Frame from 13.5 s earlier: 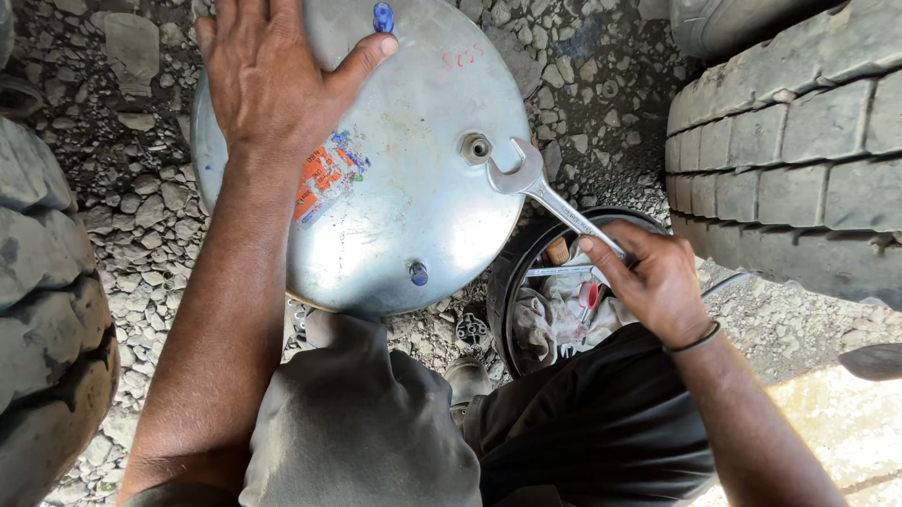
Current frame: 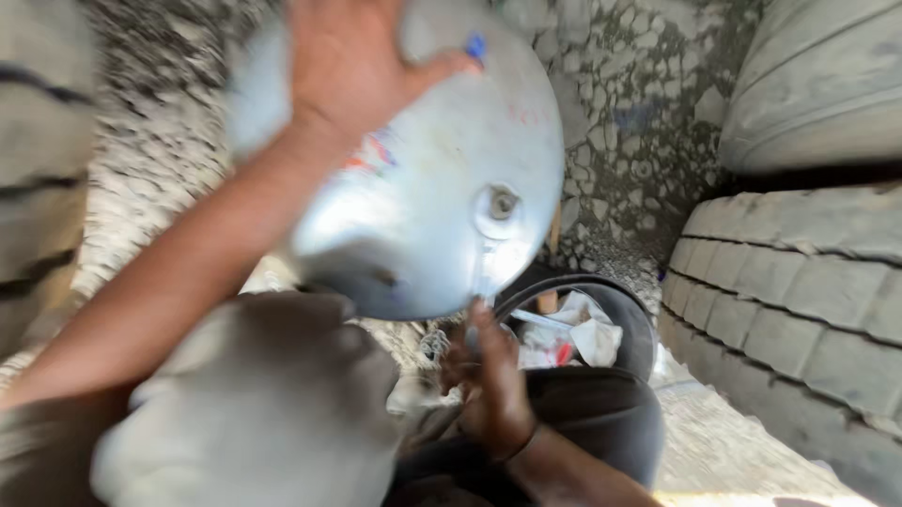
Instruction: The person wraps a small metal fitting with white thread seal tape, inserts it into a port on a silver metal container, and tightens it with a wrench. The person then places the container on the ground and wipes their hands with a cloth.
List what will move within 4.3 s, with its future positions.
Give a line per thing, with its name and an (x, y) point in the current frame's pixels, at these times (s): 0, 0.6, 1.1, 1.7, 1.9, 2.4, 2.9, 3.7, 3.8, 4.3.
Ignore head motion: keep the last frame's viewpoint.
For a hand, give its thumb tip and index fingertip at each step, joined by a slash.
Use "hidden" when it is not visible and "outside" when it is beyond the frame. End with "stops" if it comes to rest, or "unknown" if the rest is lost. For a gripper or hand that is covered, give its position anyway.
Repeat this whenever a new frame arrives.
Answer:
silver open-end wrench: (482, 284) (535, 286) outside outside outside outside outside outside outside outside
right hand: (475, 332)/(461, 367) (479, 326)/(460, 325) outside outside outside outside outside outside outside outside

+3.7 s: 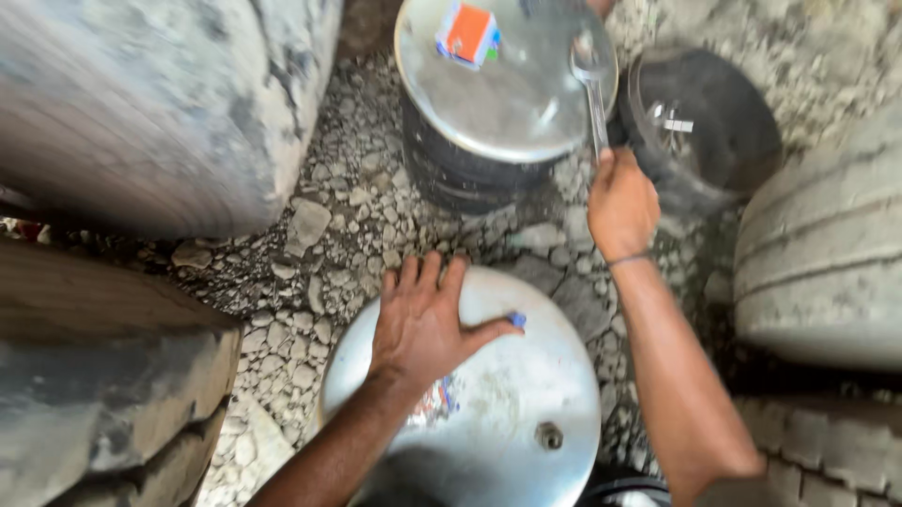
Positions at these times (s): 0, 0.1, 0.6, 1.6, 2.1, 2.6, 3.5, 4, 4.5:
silver open-end wrench: (596, 115) (598, 109) (604, 143) (636, 148) (671, 103) hidden hidden hidden hidden
right hand: (612, 138)/(615, 144) (607, 144)/(610, 156) (595, 173)/(608, 194) (628, 201)/(623, 200) (627, 334)/(634, 316) (560, 417)/(581, 366) (564, 396)/(566, 356) stops

